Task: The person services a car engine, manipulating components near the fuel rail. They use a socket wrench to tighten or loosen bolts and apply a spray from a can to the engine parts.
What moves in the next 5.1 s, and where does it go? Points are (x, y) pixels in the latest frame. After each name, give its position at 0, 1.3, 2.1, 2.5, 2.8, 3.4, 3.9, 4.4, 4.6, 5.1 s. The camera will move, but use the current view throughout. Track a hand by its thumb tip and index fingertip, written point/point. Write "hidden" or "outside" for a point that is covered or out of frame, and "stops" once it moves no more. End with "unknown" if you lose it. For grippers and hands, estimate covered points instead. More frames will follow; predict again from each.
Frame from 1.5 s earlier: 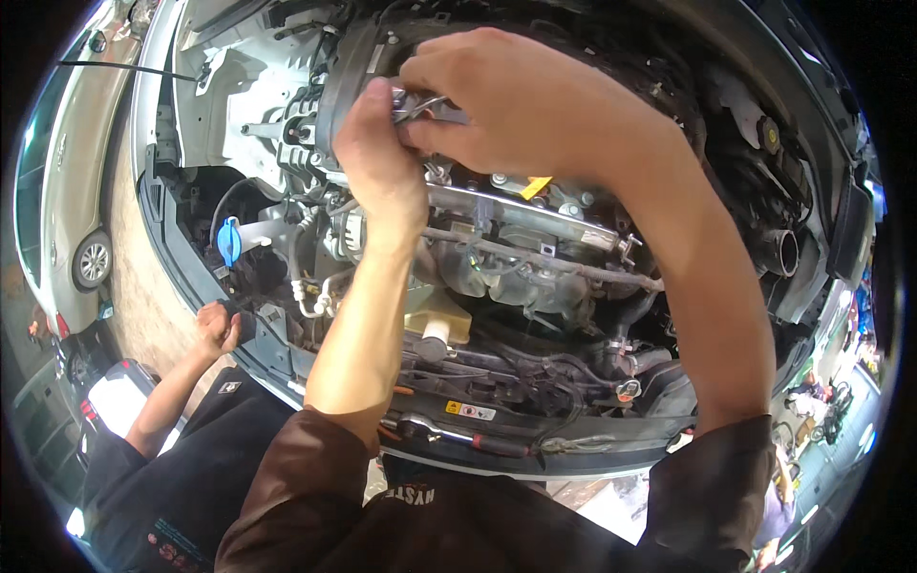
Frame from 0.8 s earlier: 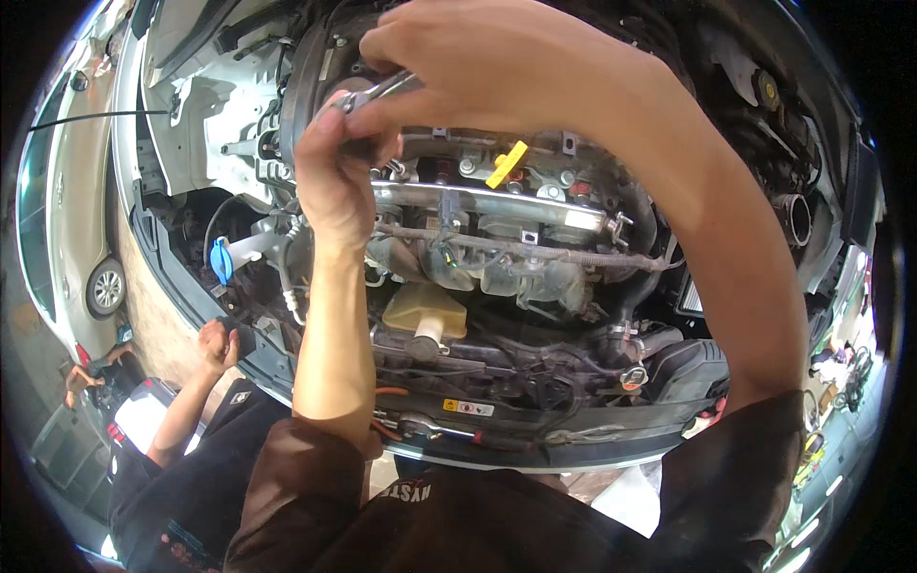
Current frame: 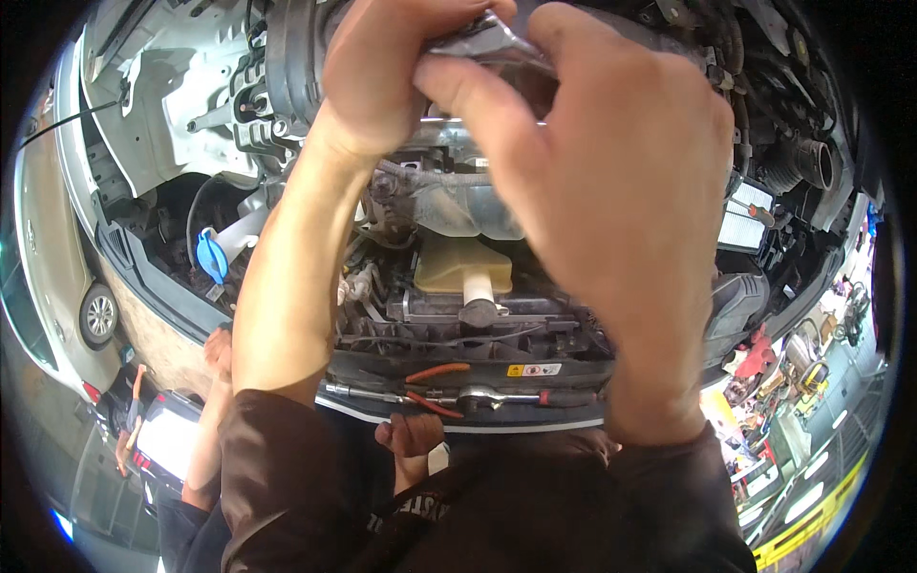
small chrome ratchet wrench: (499, 42) hidden (777, 362) (703, 391) (696, 359) (702, 365) stops
small dark metal valve: hidden hidden hidden hidden hidden hidden (408, 386) (537, 360) (589, 346) (703, 306)
left hand: outside/(460, 68) outside/(449, 5) (757, 395)/(733, 360) (661, 426)/(661, 400) (663, 377)/(674, 355) (577, 430)/(582, 411) (414, 419)/(427, 407) (427, 419)/(419, 407) (433, 429)/(422, 425) (612, 432)/(626, 421)
right hand: (462, 100)/(537, 85) (485, 69)/(529, 56) (758, 407)/(782, 367) (700, 393)/(700, 384) (699, 369)/(702, 358) (765, 379)/(763, 361) (506, 438)/(494, 430) (442, 415)/(436, 395) (459, 429)/(449, 411) (712, 309)/(703, 341)

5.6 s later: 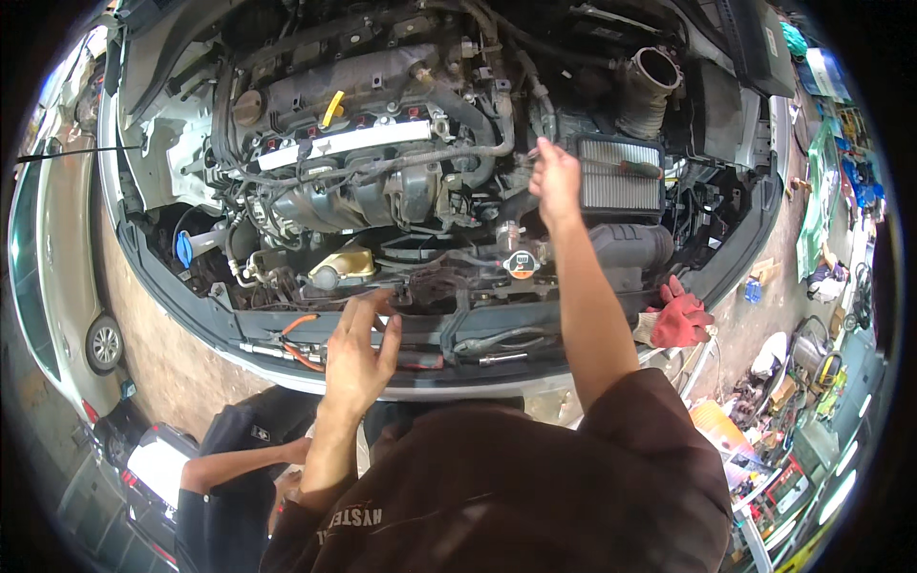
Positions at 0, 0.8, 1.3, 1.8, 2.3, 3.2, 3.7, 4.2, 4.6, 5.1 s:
red spray can with straw: hidden hidden hidden (635, 418) (635, 418) (410, 324) (316, 245) (466, 187) stops
left hand: (395, 319)/(388, 294) (262, 324)/(253, 304) (195, 262)/(183, 235) (185, 231)/(181, 196) (252, 265)/(252, 219) (283, 399)/(406, 331) (339, 260)/(285, 183) (457, 228)/(475, 179) (465, 225)/(478, 177) (463, 225)/(471, 178)
right hand: (541, 140)/(536, 153) (552, 158)/(552, 169) (584, 328)/(572, 325) (552, 408)/(544, 402) (644, 444)/(643, 432) (369, 430)/(324, 378) (536, 138)/(530, 156) (547, 137)/(547, 158) (541, 138)/(543, 156) (539, 138)/(545, 156)

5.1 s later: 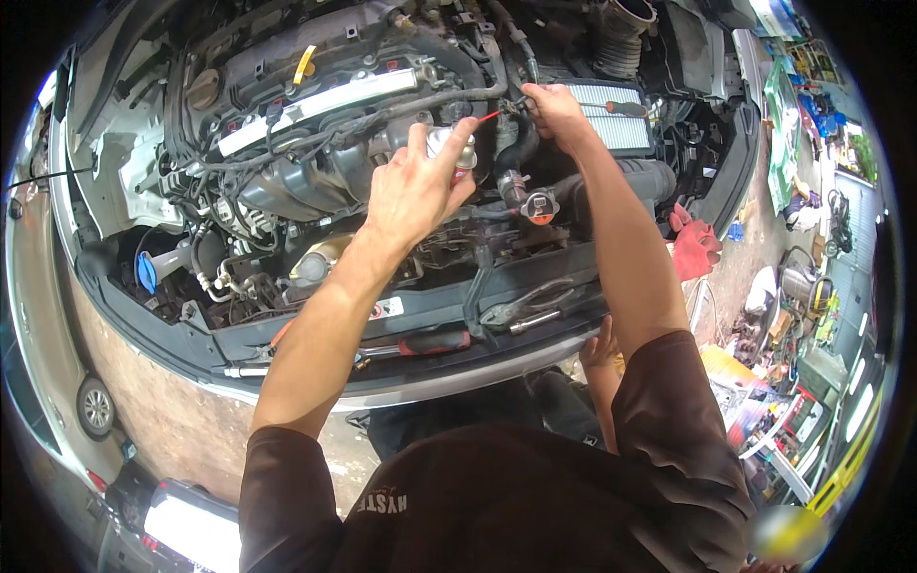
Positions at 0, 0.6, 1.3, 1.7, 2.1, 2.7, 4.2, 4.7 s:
red spray can with straw: (449, 152) (455, 154) (131, 277) (179, 285) (197, 277) (212, 253) (517, 309) (497, 320)
small dark metal valve: (517, 105) (520, 105) (549, 73) (475, 73) (464, 80) (443, 80) (626, 383) (593, 324)
left hand: (464, 177)/(469, 120) (467, 182)/(473, 122) (113, 254)/(78, 266) (147, 265)/(121, 269) (167, 256)/(134, 258) (188, 225)/(151, 220) (524, 336)/(525, 268) (576, 358)/(589, 337)
right hand: (521, 86)/(530, 104) (522, 87)/(530, 105) (550, 64)/(569, 85) (481, 57)/(487, 78) (471, 64)/(474, 85) (455, 72)/(485, 94) (638, 393)/(624, 381) (592, 344)/(580, 306)

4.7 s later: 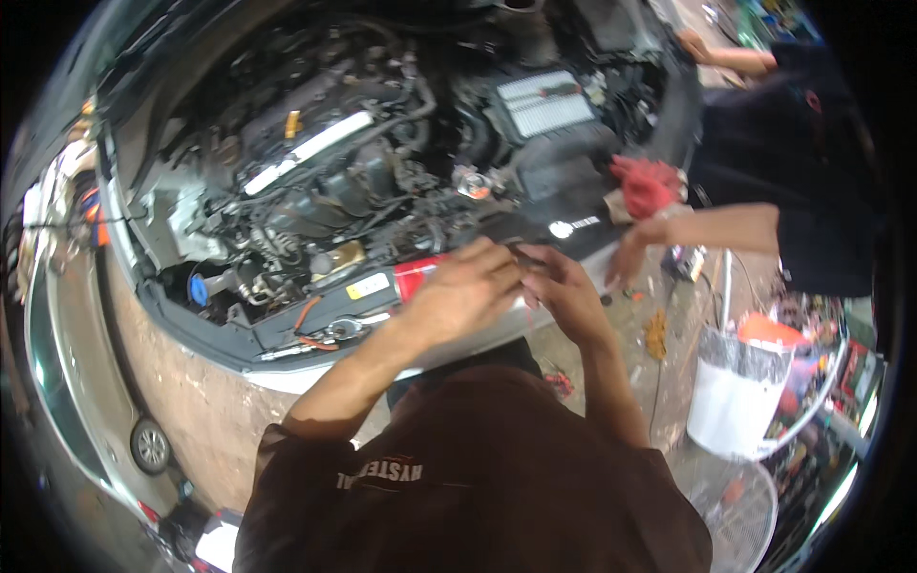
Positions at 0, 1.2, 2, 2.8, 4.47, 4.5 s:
left hand: (508, 288)/(515, 268) (373, 113)/(370, 108) (363, 109)/(372, 83) (363, 100)/(355, 36) (381, 120)/(373, 126) (383, 119)/(374, 125)
right hand: (527, 277)/(515, 251) (570, 263)/(559, 253) (583, 265)/(572, 255) (590, 263)/(579, 253) (503, 196)/(478, 200) (510, 197)/(485, 201)

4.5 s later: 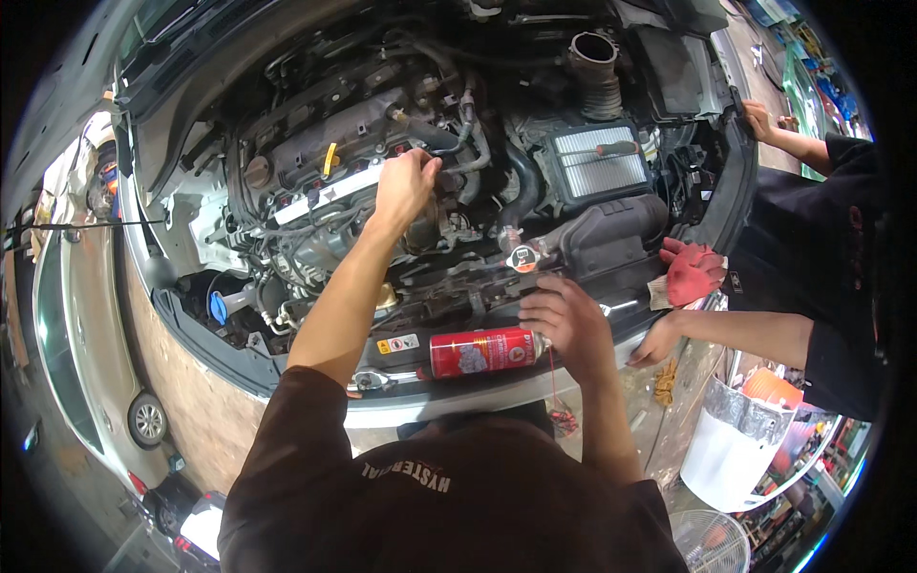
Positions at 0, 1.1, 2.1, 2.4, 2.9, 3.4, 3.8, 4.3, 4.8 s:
left hand: (441, 163)/(430, 166) (443, 168)/(445, 159) (444, 159)/(455, 129) (420, 150)/(438, 121) (419, 151)/(437, 125) (429, 158)/(440, 131) (444, 153)/(458, 126) (432, 167)/(446, 146) (429, 165)/(446, 153)
right hand: (567, 290)/(539, 284) (596, 302)/(573, 293) (609, 309)/(616, 293) (597, 283)/(600, 281) (594, 274)/(602, 275) (592, 281)/(599, 284) (613, 287)/(617, 288) stops

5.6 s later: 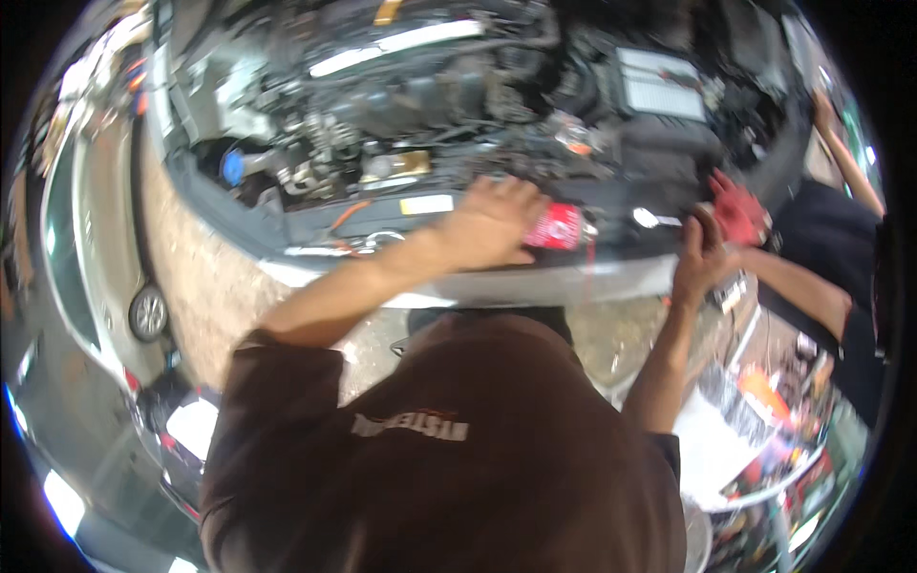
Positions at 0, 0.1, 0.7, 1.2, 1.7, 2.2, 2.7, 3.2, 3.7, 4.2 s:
small chrome ratchet wrench: (655, 219) (655, 219) (655, 219) (655, 219) (655, 219) (655, 222) (652, 220) (647, 224) (641, 233) (712, 367)
red spray can with straw: (533, 225) (534, 224) (240, 240) (268, 247) (520, 245) (573, 253) (424, 287) (596, 262) (539, 230) (661, 304)
long chrome socket: hidden hidden (585, 237) (585, 237) (585, 237) (585, 237) (585, 237) (592, 237) (599, 237) (716, 329)
left hand: (526, 249)/(541, 194) (525, 255)/(539, 199) (248, 247)/(227, 231) (276, 260)/(257, 235) (528, 265)/(507, 198) (583, 275)/(569, 217) (429, 298)/(419, 252) (592, 291)/(590, 236) (552, 245)/(532, 200) (667, 338)/(676, 286)
right hand: (692, 220)/(694, 209) (691, 209)/(691, 196) (609, 247)/(604, 233) (621, 246)/(614, 224) (649, 241)/(644, 224) (660, 224)/(660, 212) (617, 241)/(618, 233) (655, 235)/(653, 216) (645, 243)/(650, 230) (705, 372)/(692, 371)

